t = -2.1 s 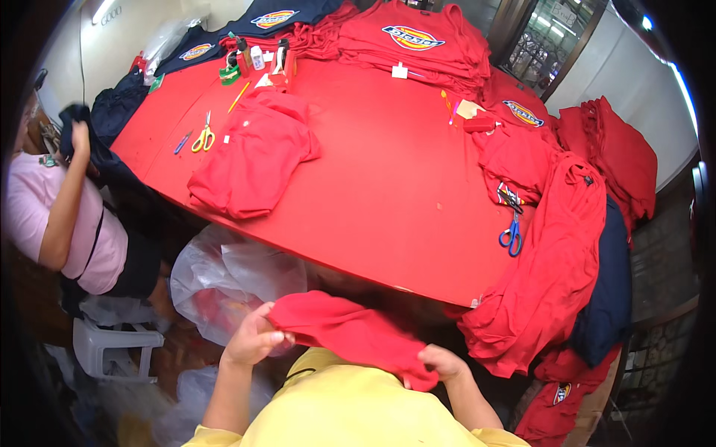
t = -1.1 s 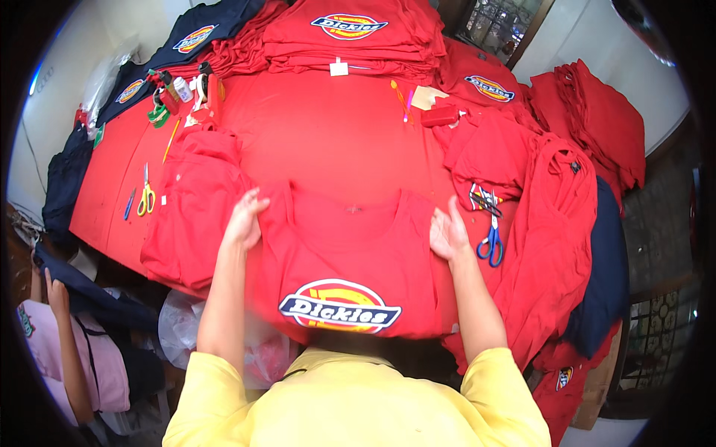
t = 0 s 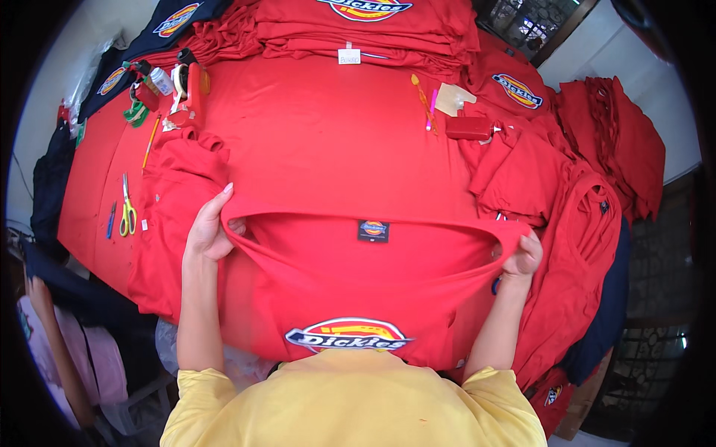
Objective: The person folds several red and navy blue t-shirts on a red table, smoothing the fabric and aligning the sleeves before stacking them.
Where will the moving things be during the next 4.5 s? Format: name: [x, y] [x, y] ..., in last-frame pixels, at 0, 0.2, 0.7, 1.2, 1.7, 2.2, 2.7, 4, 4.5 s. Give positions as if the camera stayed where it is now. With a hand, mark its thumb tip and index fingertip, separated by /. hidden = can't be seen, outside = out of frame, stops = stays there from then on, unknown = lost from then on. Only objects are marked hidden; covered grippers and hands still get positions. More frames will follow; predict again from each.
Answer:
red Dickies sleeveless shirt: [352, 318] [355, 315] [352, 312] [354, 310] [351, 311] [354, 309] [350, 309] [382, 308] [386, 313]
left hand: [231, 186]/[239, 197] [234, 167]/[250, 169] [256, 186]/[240, 183] [287, 176]/[278, 172] [292, 175]/[286, 169] [296, 169]/[284, 169] [295, 170]/[282, 164] [307, 320]/[303, 321] [336, 350]/[331, 337]
right hand: [524, 239]/[511, 227] [527, 231]/[517, 216] [470, 208]/[473, 208] [422, 186]/[434, 183] [428, 175]/[438, 176] [427, 174]/[437, 175] [425, 171]/[436, 169] [345, 347]/[344, 336] [348, 342]/[347, 338]

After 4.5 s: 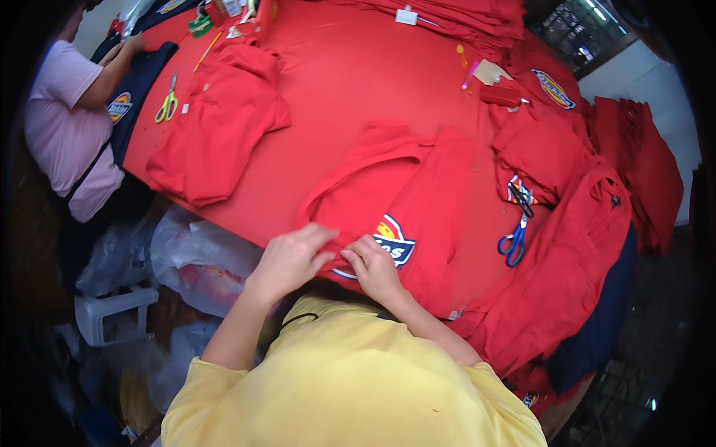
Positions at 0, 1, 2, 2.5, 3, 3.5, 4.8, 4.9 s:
red Dickies sleeveless shirt: [389, 229] [399, 243] [372, 153] [363, 128] [362, 125] [347, 149] [397, 155] [398, 153]
left hand: [332, 254]/[330, 239] [456, 143]/[451, 137] [219, 27]/[218, 15] [247, 206]/[241, 176] [214, 194]/[212, 189] [176, 216]/[174, 213] [453, 101]/[455, 96] [454, 102]/[455, 97]
right hand: [345, 255]/[345, 252] [460, 294]/[463, 296] [550, 90]/[549, 79] [448, 251]/[449, 233] [448, 251]/[448, 243] [431, 279]/[436, 270] [419, 285]/[429, 288] [421, 282]/[432, 282]

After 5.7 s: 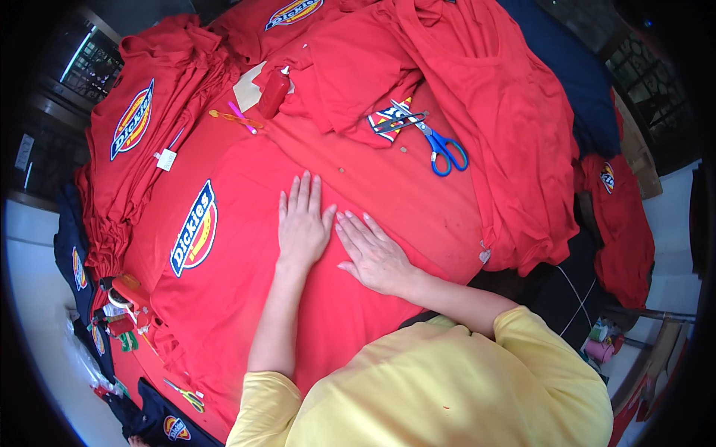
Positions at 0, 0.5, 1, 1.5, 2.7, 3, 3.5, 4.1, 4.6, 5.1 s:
red Dickies sleeveless shirt: [274, 259] [303, 270] [274, 293] [340, 279] [303, 321] [302, 323] [312, 329] [336, 273] [335, 291] [321, 290]
left hand: [331, 208]/[314, 177] [307, 163]/[274, 141] [367, 334]/[357, 318] [356, 377]/[327, 380] [351, 401]/[355, 400] [348, 403]/[352, 401] [364, 404]/[353, 405] [394, 350]/[377, 353] [390, 355]/[379, 358] [378, 339]/[361, 343]
right hand: [344, 269]/[342, 228] [451, 306]/[442, 286] [399, 239]/[388, 221] [470, 200]/[463, 192] [191, 278]/[192, 279] [190, 285]/[186, 280] [185, 260]/[180, 259] [211, 212]/[212, 205] [214, 221]/[211, 204] [219, 235]/[204, 217]

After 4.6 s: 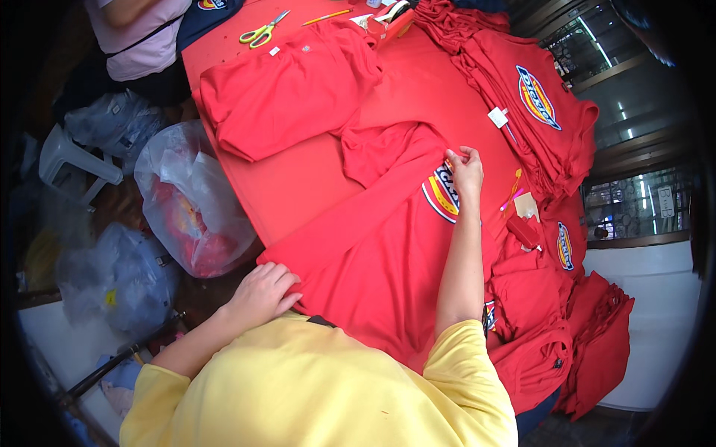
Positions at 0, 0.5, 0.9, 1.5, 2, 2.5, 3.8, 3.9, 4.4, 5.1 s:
red Dickies sleeveless shirt: [375, 255] [381, 243] [358, 222] [385, 246] [378, 230] [369, 233] [371, 204] stops
left hand: [296, 295]/[296, 284] [318, 286]/[318, 269] [247, 207]/[241, 194] [301, 214]/[289, 205] [308, 183]/[297, 177] [340, 170]/[332, 162] [388, 121]/[379, 123] [385, 113]/[379, 116] [395, 109]/[390, 114] [368, 136]/[355, 130]
right hand: [452, 153]/[463, 153] [445, 156]/[460, 145] [424, 145]/[429, 133] [459, 174]/[467, 172] [490, 157]/[505, 137] [421, 136]/[415, 129] [406, 109]/[400, 102] [407, 110]/[402, 102] [408, 102]/[412, 103] [400, 102]/[401, 104]

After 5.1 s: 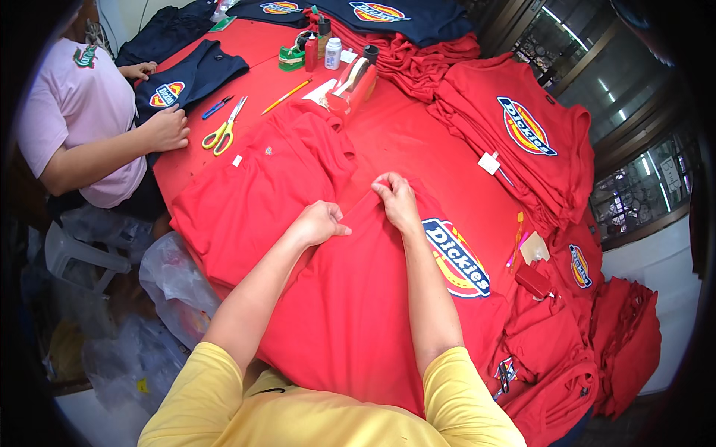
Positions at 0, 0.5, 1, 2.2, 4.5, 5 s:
red Dickies sleeveless shirt: [369, 296] [359, 298] [360, 311] [350, 328] hidden [389, 329]
left hand: [349, 232]/[336, 229] [327, 258]/[316, 258] [304, 294]/[296, 287] [246, 341]/[248, 338] unknown
right hand: [375, 185]/[377, 185] [372, 179]/[381, 179] [381, 176]/[388, 176] [381, 171]/[394, 167] unknown

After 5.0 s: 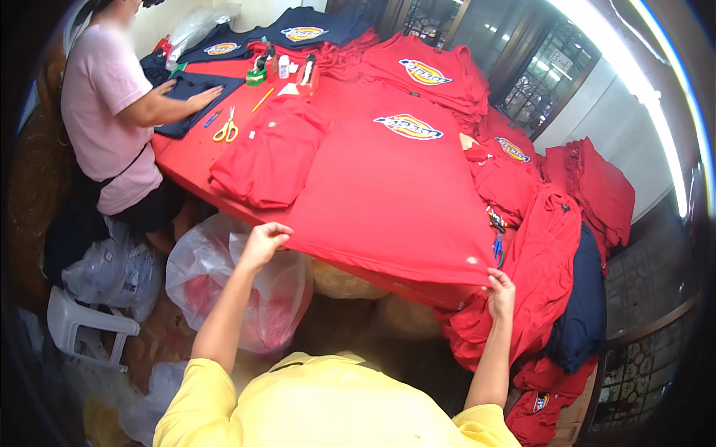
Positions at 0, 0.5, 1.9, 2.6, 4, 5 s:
red Dickies sleeveless shirt: [394, 184] [384, 224] [368, 195] [364, 199] stops
left hand: [288, 236]/[292, 232] [277, 298]/[280, 292] [313, 175]/[310, 161] [331, 180]/[324, 180] [317, 211]/[306, 221] [328, 164]/[324, 168]
right hand: [491, 276]/[490, 269] [470, 326]/[471, 326] [367, 162]/[356, 152] [335, 144]/[334, 145] [328, 153]/[328, 148] [329, 148]/[334, 147]

